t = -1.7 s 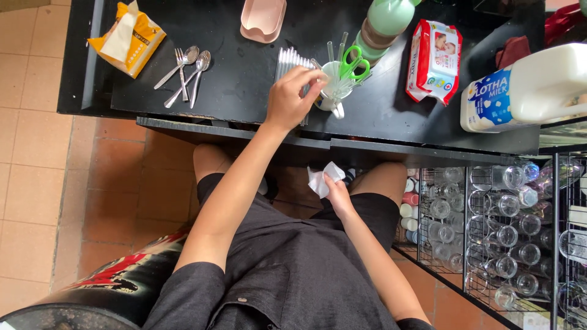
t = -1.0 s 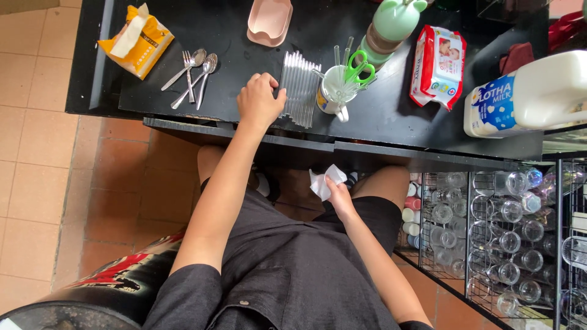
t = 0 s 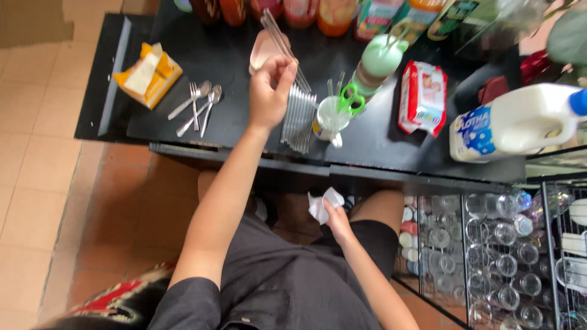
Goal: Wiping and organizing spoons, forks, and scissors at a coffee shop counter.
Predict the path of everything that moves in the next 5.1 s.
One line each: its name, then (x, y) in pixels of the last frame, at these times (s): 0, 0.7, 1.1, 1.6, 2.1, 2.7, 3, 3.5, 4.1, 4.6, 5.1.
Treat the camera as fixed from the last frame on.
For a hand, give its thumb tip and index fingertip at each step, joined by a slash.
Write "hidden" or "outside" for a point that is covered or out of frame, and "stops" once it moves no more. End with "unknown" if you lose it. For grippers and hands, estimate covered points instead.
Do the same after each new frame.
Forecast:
white tissue: (324, 204) (324, 204) (323, 206) (312, 193) (354, 191) (401, 169) (424, 125) (384, 119) (356, 191) (344, 196) (350, 187)
clear straws bunch: (285, 52) (326, 84) hidden hidden hidden hidden hidden hidden hidden hidden hidden
clear stirrer stick: hidden hidden (295, 135) (297, 143) (338, 186) (365, 171) (384, 126) (352, 120) hidden hidden hidden
clear straws bunch: hidden hidden hidden hidden (294, 114) (294, 114) (294, 114) (294, 114) (291, 110) (277, 106) (328, 199)
left hand: (293, 66)/(295, 64) (322, 103)/(321, 98) (318, 105)/(325, 76) (300, 155)/(297, 139) (332, 185)/(330, 181) (337, 194)/(328, 162) (320, 214)/(319, 194) (314, 210)/(316, 190) (292, 117)/(282, 119) (275, 122)/(271, 124) (316, 204)/(315, 203)
right hand: (327, 200)/(320, 200) (325, 199)/(318, 200) (325, 202)/(318, 201) (313, 189)/(307, 186) (333, 192)/(332, 187) (382, 172)/(382, 168) (402, 124)/(408, 120) (354, 130)/(366, 117) (343, 196)/(346, 188) (332, 202)/(331, 195) (341, 195)/(335, 182)

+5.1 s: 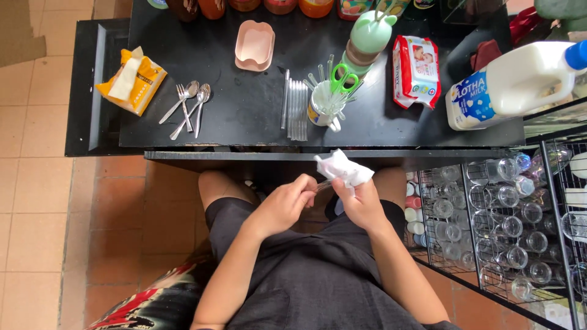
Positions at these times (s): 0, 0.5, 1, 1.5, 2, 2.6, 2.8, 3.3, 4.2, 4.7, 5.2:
white tissue: (343, 169) (414, 130) (362, 83) (372, 95) (353, 165) (331, 174) (322, 172) (346, 163) (379, 73) (354, 74) (394, 83)
clear straws bunch: (322, 185) (383, 133) (339, 89) hidden hidden hidden hidden hidden hidden hidden hidden
clear straws bunch: (287, 103) (287, 103) (287, 103) (287, 103) (277, 100) (266, 122) (294, 173) (317, 189) (351, 87) (332, 80) hidden
left hand: (311, 191)/(310, 190) (302, 178)/(300, 161) (326, 208)/(331, 195) (297, 177)/(300, 172) (281, 108)/(267, 106) (268, 134)/(270, 138) (293, 183)/(296, 187) (307, 208)/(317, 213) (300, 195)/(308, 181) (305, 195)/(312, 182) (282, 150)/(284, 148)
right hand: (335, 179)/(328, 166) (404, 132)/(398, 125) (352, 87)/(350, 84) (354, 109)/(360, 98) (348, 175)/(346, 160) (329, 182)/(326, 173) (320, 184)/(314, 174) (337, 168)/(334, 167) (367, 75)/(365, 74) (343, 74)/(341, 78) (369, 80)/(369, 79)

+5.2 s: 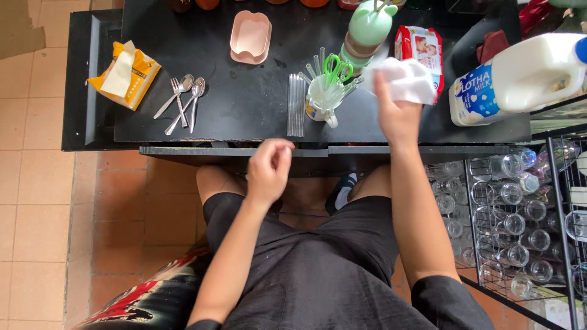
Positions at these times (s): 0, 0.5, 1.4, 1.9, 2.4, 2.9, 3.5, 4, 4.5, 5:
white tissue: (404, 81) (387, 160) (361, 170) (427, 124) (411, 103) (362, 101) (383, 111) (350, 165) (349, 160) (403, 137)
clear straws bunch: (292, 105) (285, 98) (329, 177) (378, 118) (362, 97) (337, 95) hidden hidden hidden hidden
clear straws bunch: hidden (297, 105) (297, 105) (297, 105) (297, 105) (297, 105) (297, 105) (289, 97) (313, 146) (358, 139)
left hand: (287, 149)/(289, 147) (286, 112)/(275, 111) (322, 186)/(320, 179) (323, 186)/(308, 159) (324, 195)/(313, 169) (323, 196)/(316, 172) (294, 138)/(291, 135) (290, 119)/(283, 121) (297, 170)/(297, 169) (310, 190)/(301, 165)
right hand: (377, 78)/(377, 76) (375, 162)/(373, 158) (346, 173)/(345, 164) (417, 120)/(414, 110) (398, 95)/(394, 89) (347, 97)/(343, 92) (365, 110)/(363, 102) (337, 169)/(338, 159) (341, 164)/(339, 153) (394, 137)/(388, 132)

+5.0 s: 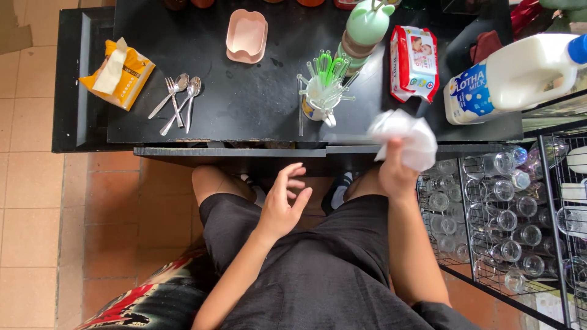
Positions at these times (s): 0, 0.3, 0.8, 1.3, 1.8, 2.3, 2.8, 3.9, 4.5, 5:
white tissue: (404, 138) (388, 106) (349, 99) (409, 128) (367, 164) (395, 160) (396, 95) (359, 182) (346, 184) (340, 188)
metal fork and spoons bunch: (182, 104) (182, 104) (182, 104) (182, 104) (182, 104) (182, 104) (182, 104) (182, 104) (196, 102) (246, 78)
clear straws bunch: (360, 139) (353, 101) (327, 92) hidden hidden hidden hidden hidden hidden hidden
clear stirrer stick: (301, 108) (301, 108) (301, 108) (301, 112) (297, 142) (337, 173) (344, 91) hidden hidden hidden
left hand: (310, 191)/(301, 165) (320, 206)/(311, 179) (312, 183)/(312, 171) (299, 127)/(286, 125) (290, 173)/(288, 174) (314, 193)/(312, 186) (311, 207)/(312, 193) (219, 133)/(214, 125) (193, 113)/(186, 112) (239, 100)/(248, 107)
right hand: (394, 137)/(388, 132) (371, 100)/(369, 98) (335, 106)/(338, 95) (403, 126)/(398, 119) (338, 175)/(345, 155) (367, 159)/(367, 157) (369, 85)/(367, 80) (333, 188)/(334, 180) (324, 191)/(324, 184) (319, 197)/(319, 191)

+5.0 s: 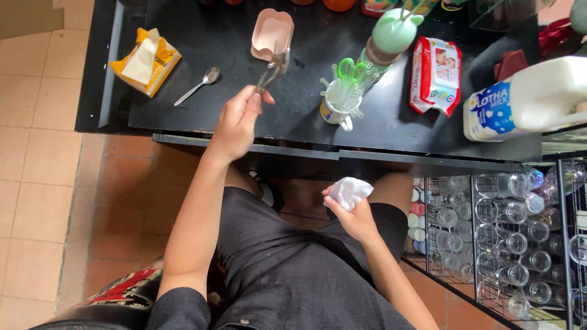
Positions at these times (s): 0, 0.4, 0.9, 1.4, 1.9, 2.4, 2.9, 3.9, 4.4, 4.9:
white tissue: (349, 192) (347, 192) (345, 193) (340, 193) (338, 195) (336, 194) (333, 196) (331, 196) stops
metal fork and spoons bunch: (271, 73) (326, 71) hidden hidden hidden hidden hidden hidden hidden hidden
metal spoon: (197, 87) (197, 87) (197, 87) (197, 87) (197, 87) (197, 87) (197, 87) (317, 44) hidden hidden
left hand: (260, 95)/(268, 102) (295, 78)/(294, 78) (349, 87)/(341, 79) (385, 77)/(350, 74) (371, 75)/(339, 67) (342, 82)/(347, 80) (278, 49)/(278, 39) (290, 28)/(287, 26) (341, 44)/(338, 47) (355, 65)/(350, 64)
right hand: (328, 199)/(328, 193) (326, 199)/(329, 197) (324, 200)/(326, 198) (320, 201)/(323, 198) (318, 201)/(322, 199) (316, 201)/(320, 199) (314, 204)/(317, 202) (312, 205)/(317, 203) stops

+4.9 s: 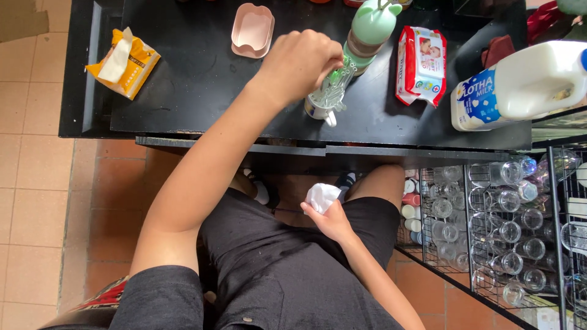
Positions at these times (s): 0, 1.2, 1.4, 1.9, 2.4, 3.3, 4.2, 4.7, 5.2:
white tissue: (322, 197) (351, 117) (354, 117) (423, 114) (366, 58) (329, 193) (368, 184) (387, 200) (426, 229)
white mug with yellow and blue print: (321, 103) (321, 103) (321, 103) (321, 103) (321, 103) (321, 103) (324, 106) (393, 149) outside
metal spoon: hidden (323, 91) (324, 85) (346, 110) (339, 88) hidden hidden hidden hidden
left hand: (340, 64)/(334, 63) (327, 77)/(325, 72) (316, 70)/(316, 69) (313, 106)/(323, 100) (289, 119)/(284, 104) (318, 202)/(319, 195) (361, 201)/(360, 193) (377, 214)/(379, 204) (412, 238)/(413, 234)
right hand: (304, 206)/(307, 205) (333, 116)/(337, 110) (336, 118)/(338, 115) (378, 103)/(388, 97) (342, 75)/(349, 62) (321, 184)/(317, 164) (329, 117)/(326, 123) (410, 169)/(395, 168) outside/(577, 237)

